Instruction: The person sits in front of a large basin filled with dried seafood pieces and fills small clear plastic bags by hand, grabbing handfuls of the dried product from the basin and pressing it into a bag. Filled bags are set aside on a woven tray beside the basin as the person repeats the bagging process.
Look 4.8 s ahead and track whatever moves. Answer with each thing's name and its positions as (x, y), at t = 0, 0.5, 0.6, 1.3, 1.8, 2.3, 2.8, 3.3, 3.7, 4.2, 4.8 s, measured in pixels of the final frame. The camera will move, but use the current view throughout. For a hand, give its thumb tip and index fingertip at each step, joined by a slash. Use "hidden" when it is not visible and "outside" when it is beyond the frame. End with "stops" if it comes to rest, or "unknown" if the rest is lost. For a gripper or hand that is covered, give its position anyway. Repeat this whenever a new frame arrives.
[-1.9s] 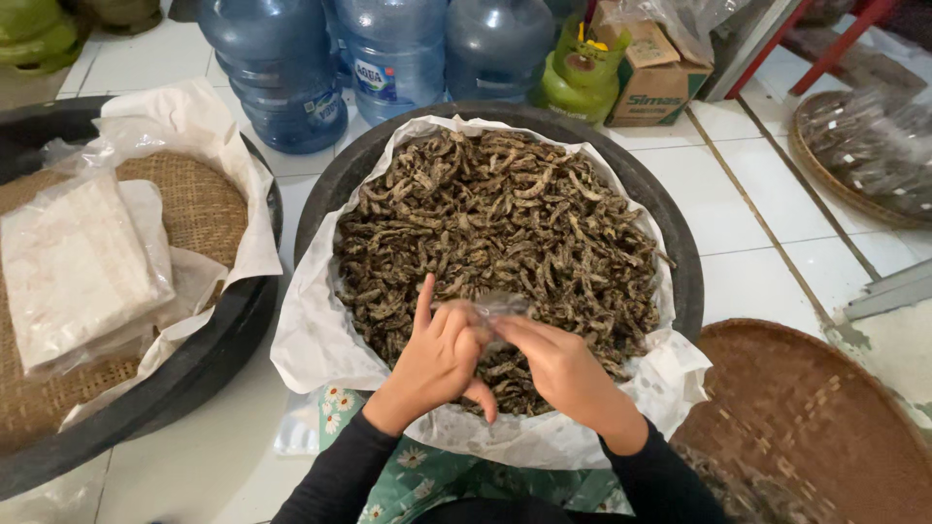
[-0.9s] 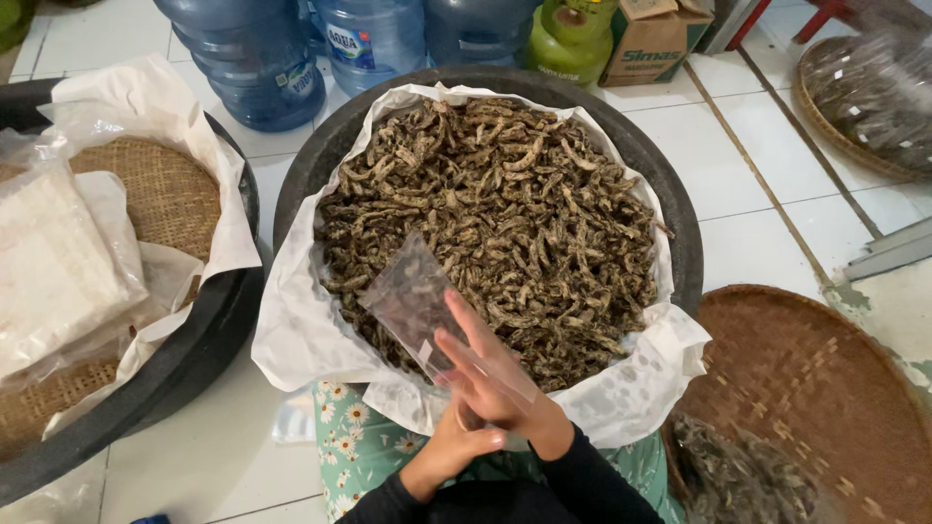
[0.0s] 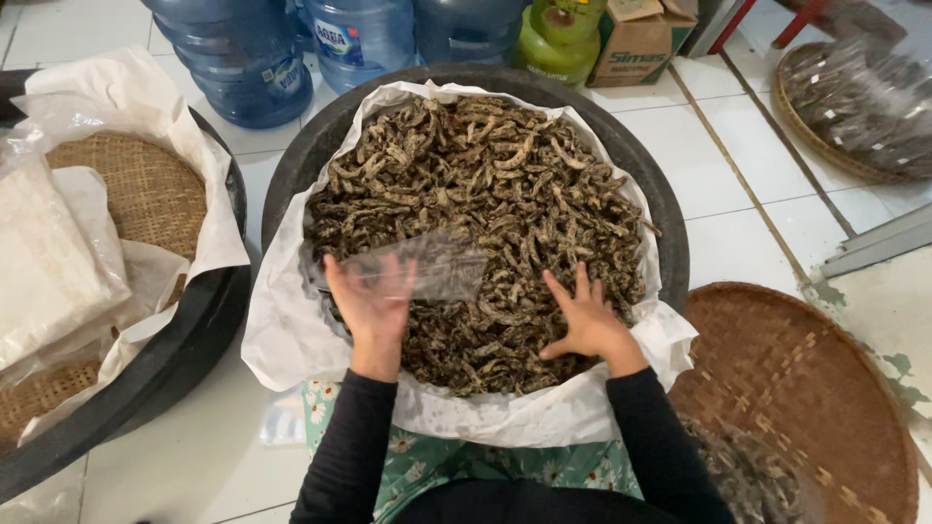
small clear plastic bag: (415, 271) (440, 319) (435, 320) (459, 345) (428, 353) (450, 362) (440, 402) (438, 411) (445, 430) (479, 408) (497, 394)
handful of dried seafood: hidden (562, 327) (568, 323) (496, 320) (455, 401) (497, 436) (456, 454) (435, 459) hidden hidden hidden
left hand: (327, 258)/(364, 263) (353, 320)/(397, 307) (346, 322)/(397, 311) (384, 360)/(441, 327) (350, 386)/(403, 344) (371, 392)/(426, 350) (375, 368)/(411, 337) (377, 378)/(404, 362) (395, 396)/(421, 376) (435, 382)/(460, 369) (462, 376)/(480, 367)
right hand: (544, 359)/(544, 273) (549, 353)/(556, 327) (551, 341)/(562, 323) (459, 397)/(481, 329) (506, 452)/(478, 388) (508, 464)/(513, 412) (496, 469)/(511, 472) (472, 477)/(484, 489) (489, 468)/(491, 474) (515, 497)/(503, 476) (530, 447)/(520, 424)

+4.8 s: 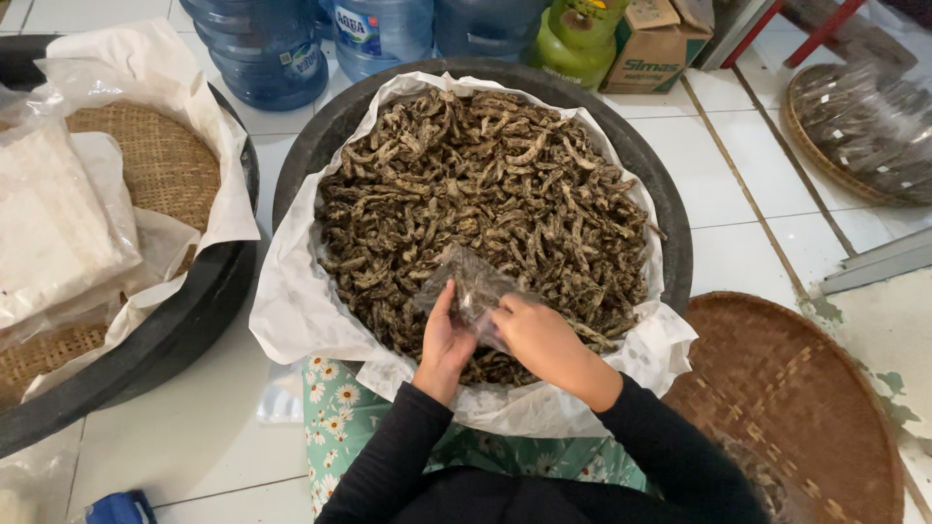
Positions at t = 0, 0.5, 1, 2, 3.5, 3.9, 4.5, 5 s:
small clear plastic bag: (478, 294) (457, 247) (417, 138) (375, 111) (376, 108) (359, 100) (370, 105) (401, 116)
left hand: (450, 281)/(466, 277) (420, 233)/(437, 223) (368, 128)/(389, 116) (356, 116)/(380, 106) (361, 106)/(378, 101) (328, 95)/(346, 88) (342, 98)/(360, 92) (377, 116)/(398, 104)
right hand: (501, 331)/(495, 314) (511, 273)/(492, 256) (484, 244)/(465, 209) (400, 122)/(383, 102) (398, 118)/(390, 99) (403, 189)/(383, 152) (443, 178)/(438, 167) (408, 74)/(418, 60)

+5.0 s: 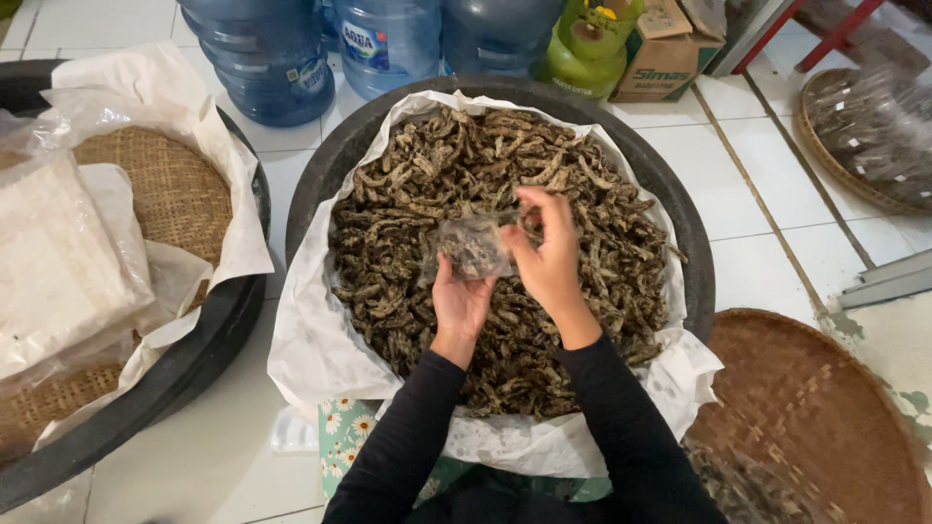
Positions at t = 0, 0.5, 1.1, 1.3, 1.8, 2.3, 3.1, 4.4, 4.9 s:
small clear plastic bag: (472, 247) (451, 192) (503, 201) (504, 203) (504, 206) (515, 211) (501, 250) outside outside
left hand: (438, 249)/(466, 229) (413, 209)/(441, 192) (459, 211)/(482, 197) (466, 210)/(488, 198) (469, 207)/(493, 193) (483, 214)/(493, 210) (464, 248)/(495, 231) outside (453, 426)/(445, 423)
right hand: (505, 224)/(515, 196) (498, 214)/(494, 192) (562, 220)/(563, 205) (561, 220)/(566, 205) (569, 216)/(559, 208) (645, 209)/(651, 194) (564, 299)/(576, 259) outside (827, 500)/(853, 496)

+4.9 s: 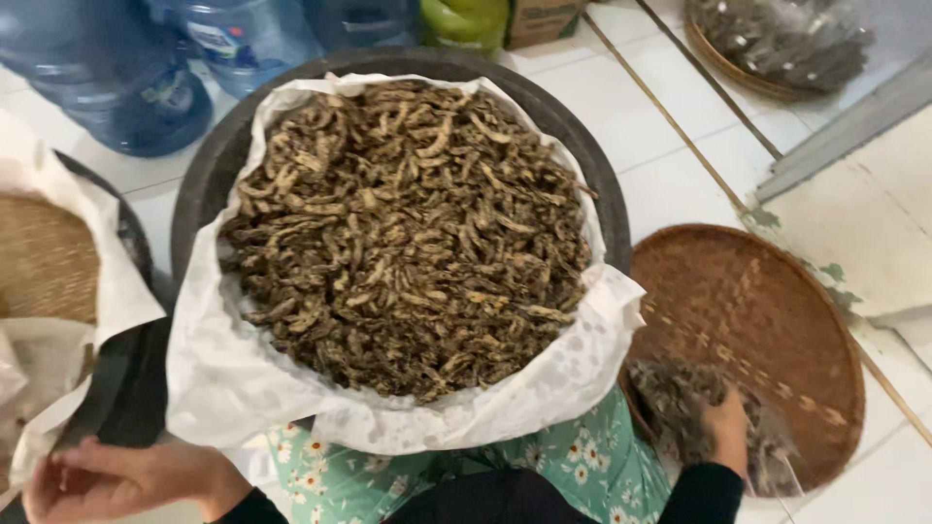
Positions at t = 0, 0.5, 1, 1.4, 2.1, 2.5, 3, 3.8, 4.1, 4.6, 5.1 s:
small clear plastic bag: (702, 415) (575, 345) (575, 345) (575, 345) (575, 345) (575, 345) (575, 345) (575, 345) (575, 345) hidden hidden
small clear plastic bag: hidden hidden hidden hidden outside (134, 176) (261, 135) (305, 202) (117, 103) outside outside
left hand: (51, 468)/(27, 468) (107, 404)/(78, 386) (117, 346)/(105, 331) (127, 331)/(119, 324) outside (231, 235)/(215, 217) (310, 281)/(306, 239) (192, 275)/(189, 161) (9, 25)/outside outside outside
right hand: (689, 386)/(716, 373) (626, 370)/(661, 360) (548, 319)/(579, 301) (502, 251)/(529, 224) (310, 209)/(295, 150) (289, 282)/(271, 245) (335, 266)/(326, 205) (254, 193)/(278, 113) (104, 143)/(54, 45) outside outside

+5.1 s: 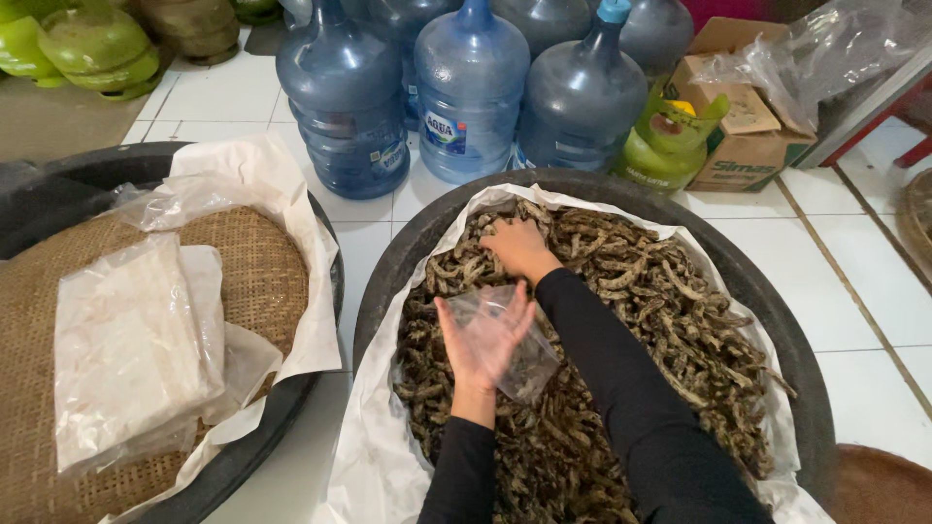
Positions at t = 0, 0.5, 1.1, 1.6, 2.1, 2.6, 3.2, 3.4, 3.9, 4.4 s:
small clear plastic bag: (499, 339) (537, 342) (577, 379) (582, 371) (577, 371) (521, 337) (538, 338) (543, 350) (568, 369) (595, 401)
handful of dried seafood: (497, 240) (652, 332) (703, 365) (644, 360) hidden hidden hidden hidden hidden hidden
handful of dried seafood: hidden hidden hidden hidden hidden (575, 233) (639, 293) (672, 362) (667, 426) (672, 438)
left hand: (432, 298)/(494, 280) (455, 339)/(512, 313) (490, 378)/(555, 349) (488, 384)/(549, 350) (483, 369)/(547, 330) (438, 353)/(502, 319) (455, 358)/(504, 318) (461, 367)/(523, 326) (480, 387)/(541, 338) (497, 393)/(542, 356)
right hand: (496, 252)/(478, 243) (635, 360)/(626, 324) (677, 392)/(643, 357) (671, 377)/(672, 359) (692, 315)/(688, 284) (543, 251)/(570, 209) (648, 331)/(625, 271) (677, 402)/(647, 326) (697, 465)/(678, 407) (716, 472)/(698, 395)

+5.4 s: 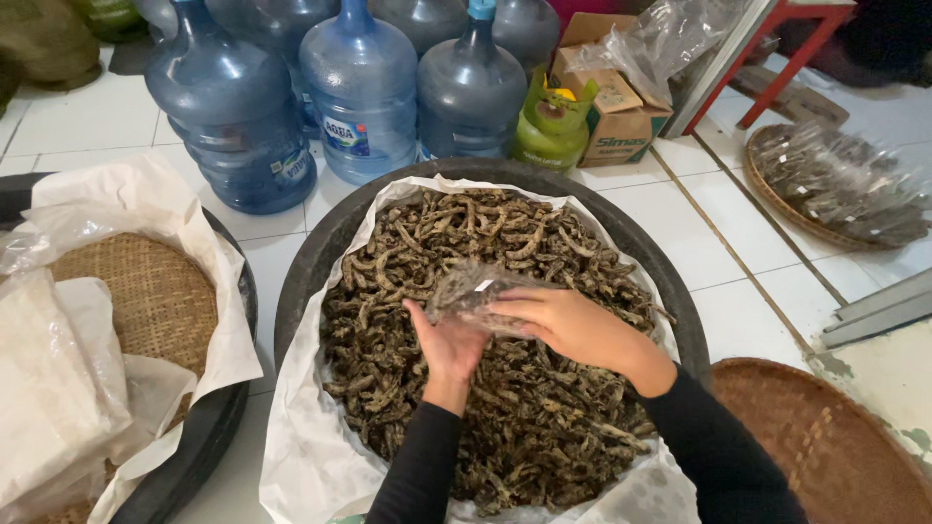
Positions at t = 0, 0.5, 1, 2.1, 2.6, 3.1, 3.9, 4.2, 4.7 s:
small clear plastic bag: (488, 300) (488, 296) (474, 292) (470, 297) (462, 285) (480, 298) (489, 301) (475, 296) (284, 270)
handful of dried seafood: (488, 301) (470, 291) (456, 290) (450, 289) (451, 286) (464, 293) (471, 296) (458, 292) (256, 280)
left hand: (405, 307)/(457, 284) (424, 293)/(447, 275) (409, 298)/(434, 274) (402, 294)/(433, 263) (401, 299)/(431, 267) (417, 298)/(450, 273) (427, 300)/(459, 278) (414, 299)/(450, 273) (215, 327)/(225, 276)
right hand: (518, 332)/(489, 305) (513, 354)/(515, 342) (508, 328)/(486, 313) (520, 316)/(513, 299) (508, 307)/(496, 294) (515, 327)/(510, 306) (521, 337)/(512, 312) (513, 330)/(512, 309) (375, 293)/(372, 244)

